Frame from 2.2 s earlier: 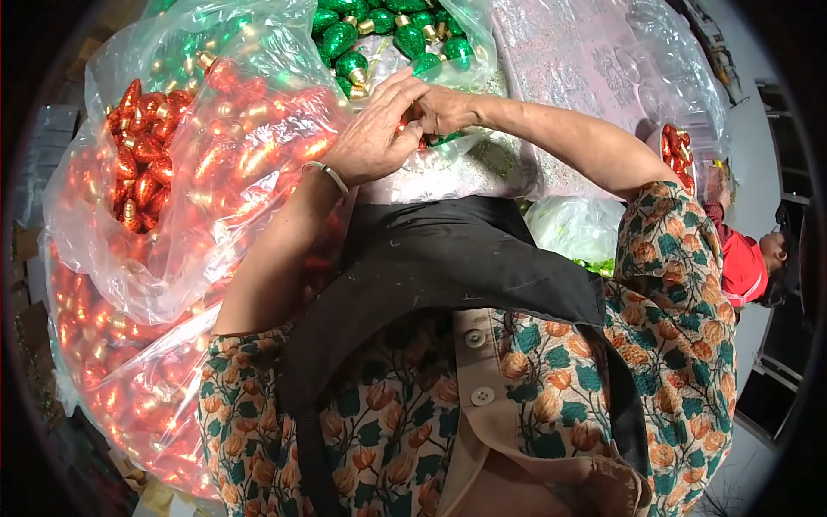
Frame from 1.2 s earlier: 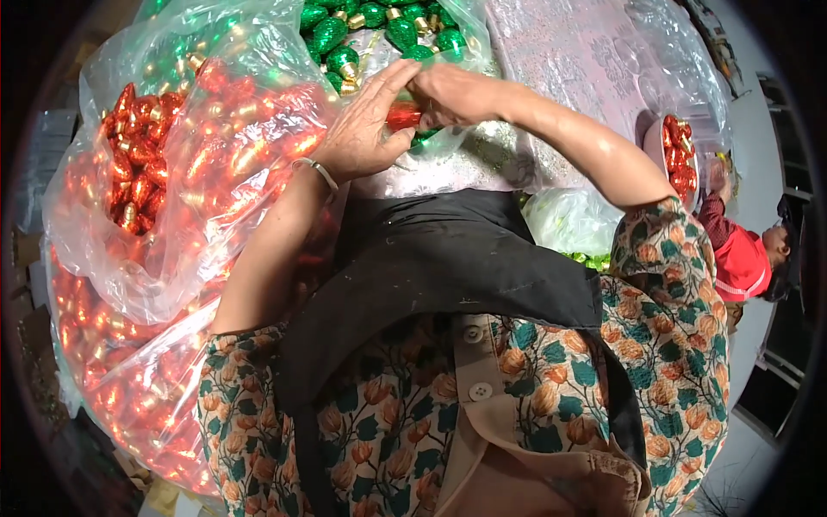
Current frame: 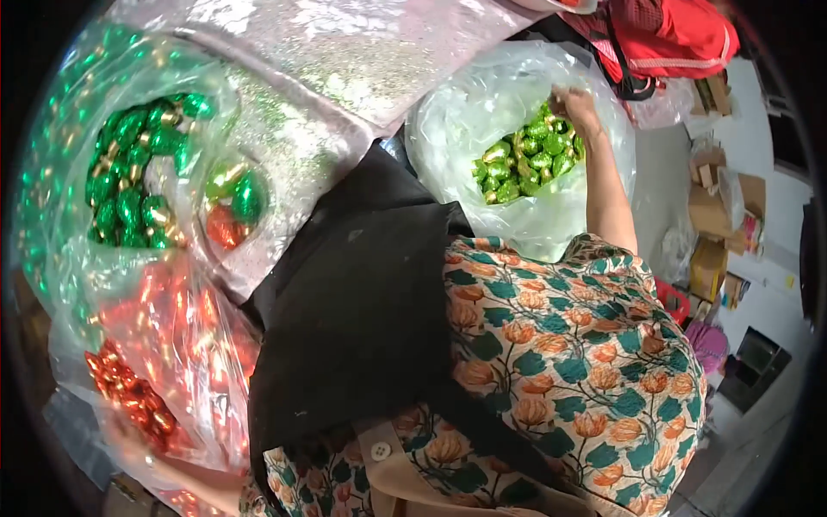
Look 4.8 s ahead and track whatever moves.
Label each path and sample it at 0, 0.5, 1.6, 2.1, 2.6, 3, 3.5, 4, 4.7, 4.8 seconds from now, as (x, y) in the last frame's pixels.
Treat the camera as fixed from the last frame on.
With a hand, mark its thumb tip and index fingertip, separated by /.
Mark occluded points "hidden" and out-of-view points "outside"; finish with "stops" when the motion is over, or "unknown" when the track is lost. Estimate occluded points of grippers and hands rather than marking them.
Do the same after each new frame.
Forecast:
red glitter bulb ornament: hidden hidden hidden hidden (156, 240) (206, 200) (244, 189) (241, 159) (270, 209) (239, 227)
dark green glitter bulb ornament: hidden hidden (189, 144) (159, 105) (256, 255) (279, 212) (298, 204) (307, 205) (211, 150) (187, 185)
lime green glitter bulb ornament: hidden hidden (208, 104) (231, 120) (296, 219) hidden hidden hidden (277, 148) (250, 165)
left hand: (119, 409)/(110, 408) (213, 437)/(212, 427) (214, 396)/(214, 388) (167, 426)/(165, 419) (151, 253)/(151, 226) (182, 178)/(178, 163) (249, 183)/(243, 164) (242, 178)/(235, 172) (260, 227)/(251, 188) (240, 255)/(233, 229)
right hand: (550, 85)/(551, 96) (520, 180)/(526, 178) (182, 136)/(168, 129) (173, 133)/(163, 91) (293, 265)/(235, 255) (332, 224)/(253, 221) (355, 214)/(278, 213) (359, 210)/(278, 212) (252, 183)/(203, 136) (218, 204)/(172, 159)

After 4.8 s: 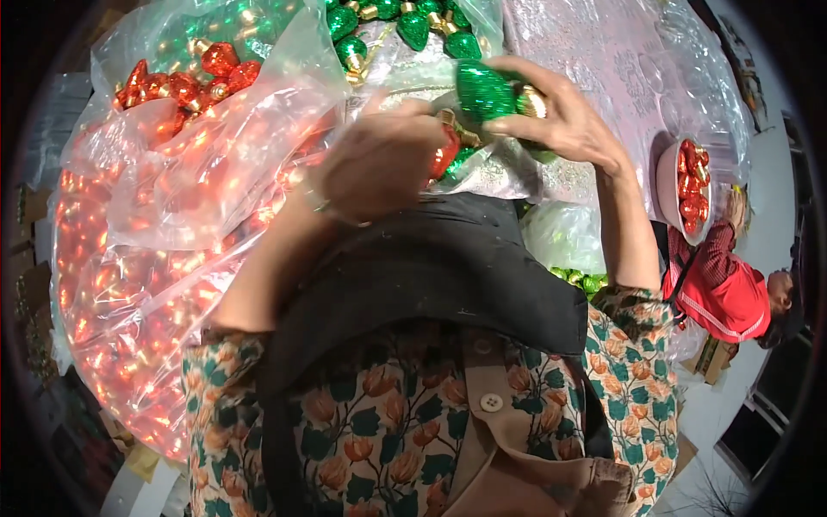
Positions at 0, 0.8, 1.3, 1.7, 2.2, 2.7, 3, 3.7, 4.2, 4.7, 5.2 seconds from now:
clear plastic tub: (460, 158) (434, 148) (443, 141) (436, 141) (432, 136) (418, 126) (423, 128) (439, 132) (428, 134) (433, 126) (440, 117)
red glitter bulb ornament: (443, 150) (443, 137) (443, 128) (425, 125) (425, 125) (425, 125) (418, 122) (463, 123) (439, 119) (453, 122) (462, 119)
dark green glitter bulb ornament: (486, 93) (426, 137) (420, 120) (413, 107) (413, 102) (399, 91) (397, 100) (410, 117) (410, 124) (423, 111) (423, 105)
lime green glitter bulb ornament: (540, 145) (530, 130) (525, 123) (526, 129) (514, 112) (506, 110) (513, 116) (524, 102) (526, 86) (528, 72) (501, 75)
left hand: (428, 166)/(447, 147) (415, 148)/(417, 107) (422, 137)/(419, 109) (407, 121)/(398, 86) (402, 115)/(402, 85) (389, 91)/(401, 66) (389, 85)/(401, 67) (413, 98)/(411, 79) (418, 99)/(408, 87) (408, 100)/(408, 93) (403, 92)/(409, 89)
right hand: (497, 131)/(490, 67) (435, 106)/(420, 85) (468, 109)/(450, 96) (470, 120)/(469, 113) (450, 113)/(444, 117) (437, 115)/(429, 116) (448, 117)/(436, 114) (469, 116)/(449, 104) (462, 113)/(459, 105) (461, 107)/(470, 108) (443, 32)/(451, 35)

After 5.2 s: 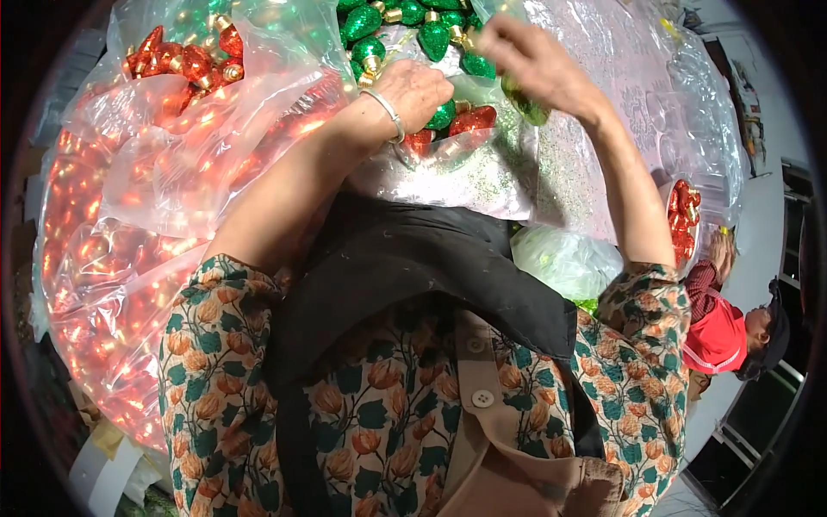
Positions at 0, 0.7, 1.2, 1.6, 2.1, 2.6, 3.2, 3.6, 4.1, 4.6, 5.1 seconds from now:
clear plastic tub: (448, 129) (442, 136) (435, 140) (451, 150) (472, 137) (447, 124) (436, 130) stops
red glitter bulb ornament: (473, 121) (473, 121) (473, 121) (482, 126) (495, 132) (473, 117) stops
lime green glitter bulb ornament: (525, 100) (494, 116) (464, 140) (478, 170) (439, 143) stops
red glitter bulb ornament: hidden hidden hidden hidden hidden hidden hidden hidden (187, 12) (468, 91) (439, 102)
dark green glitter bulb ornament: hidden hidden hidden hidden hidden hidden (480, 64) (480, 64) (480, 64) (488, 55) (475, 98)
lime green glitter bulb ornament: hidden hidden hidden hidden hidden hidden hidden hidden (543, 80) (514, 88) (524, 108)
left hand: (423, 100)/(429, 98) (414, 107)/(424, 84) (419, 103)/(426, 87) (441, 104)/(462, 96) (478, 106)/(511, 81) (440, 147)/(477, 114) (109, 97)/(100, 91) (210, 54)/(189, 60) outside (478, 106)/(483, 67) (442, 114)/(435, 75)
right hand: (476, 48)/(481, 53) (469, 60)/(466, 52) (446, 105)/(445, 81) (455, 153)/(463, 132) (506, 119)/(513, 114) (553, 298)/(554, 303) (535, 247)/(531, 248) (586, 287)/(583, 276) (519, 56)/(528, 63) (487, 57)/(499, 54) (486, 83)/(491, 61)

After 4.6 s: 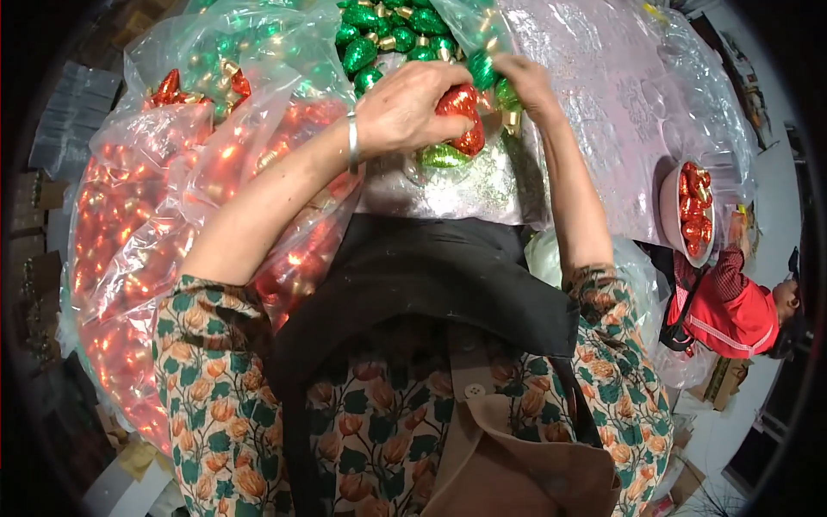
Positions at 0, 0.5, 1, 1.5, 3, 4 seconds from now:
clear plastic tub: (446, 147) (446, 147) (446, 147) (446, 147) (421, 156) (429, 150)
red glitter bulb ornament: (456, 106) (436, 120) (406, 127) (402, 138) hidden hidden
dark green glitter bulb ornament: (482, 70) (468, 111) (453, 111) (446, 116) (433, 148) (439, 148)
lime green glitter bulb ornament: (509, 98) (511, 114) (455, 85) (450, 95) hidden (417, 106)
left hand: (466, 118)/(467, 82) (440, 130)/(430, 95) (407, 134)/(410, 95) (395, 151)/(399, 112) (418, 175)/(411, 144) (423, 181)/(414, 148)
right hand: (479, 72)/(492, 67) (471, 96)/(476, 75) (433, 116)/(443, 77) (438, 131)/(425, 89) (358, 88)/(365, 64) (424, 104)/(427, 82)

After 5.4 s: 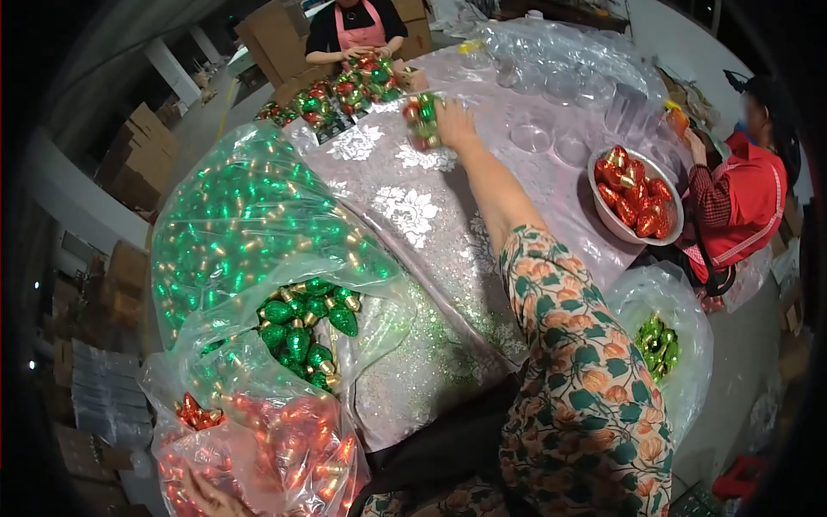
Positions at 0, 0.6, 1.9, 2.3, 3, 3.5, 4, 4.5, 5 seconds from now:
clear plastic tub: (424, 121) (416, 89) stops
plastic bag of red ornaments: (252, 452) (252, 452) (293, 479) (292, 492) outside outside (285, 501) (279, 515) (292, 486)
clear round plastic container: (571, 149) (562, 144) (520, 260) (454, 268) hidden hidden (518, 269) stops
left hand: (202, 478)/(191, 471) (220, 449)/(219, 446) (258, 476)/(253, 470) (278, 510)/(274, 509) outside (186, 468)/(161, 464) (180, 441)/(183, 441) unknown
right hand: (444, 125)/(442, 108) (545, 122)/(555, 104) (500, 281)/(478, 257) (446, 328)/(443, 321) (309, 516)/(322, 498) (394, 511)/(387, 507) (365, 488)/(346, 477) (381, 480)/(368, 473) (387, 468)/(382, 457)

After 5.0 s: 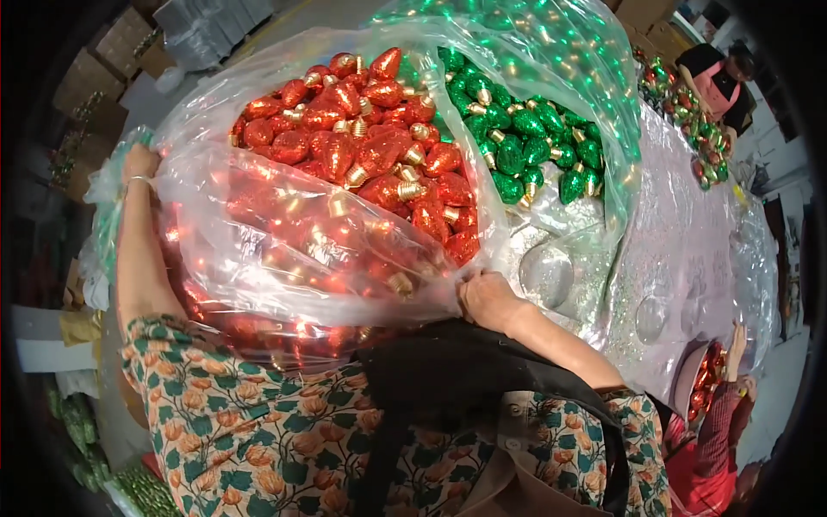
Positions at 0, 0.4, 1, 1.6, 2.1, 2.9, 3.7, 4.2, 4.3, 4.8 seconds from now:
plastic bag of red ornaments: (323, 207) (327, 221) (326, 228) (355, 187) stops
red glitter bulb ornament: hidden hidden hidden hidden (502, 150) (509, 174) (588, 206) (564, 262) (567, 274) (577, 273)
dark green glitter bulb ornament: hidden hidden hidden hidden hidden (523, 199) (638, 205) (601, 244) (593, 251) (555, 286)
left hand: (149, 146)/(142, 139) (375, 217)/(396, 169) (327, 348)/(338, 336) (406, 230)/(437, 213) (496, 167)/(517, 141) (515, 188)/(521, 170) (618, 223)/(625, 205) (588, 276)/(581, 268) (595, 271)/(590, 260) (543, 271)/(551, 266)
right hand: (463, 303)/(467, 290) (477, 291)/(481, 276) (464, 304)/(459, 295) (468, 313)/(459, 298) (614, 456)/(611, 456) (545, 443)/(554, 444) (596, 293)/(608, 274) (599, 300)/(604, 291) (592, 303)/(594, 291) (597, 310)/(599, 296)

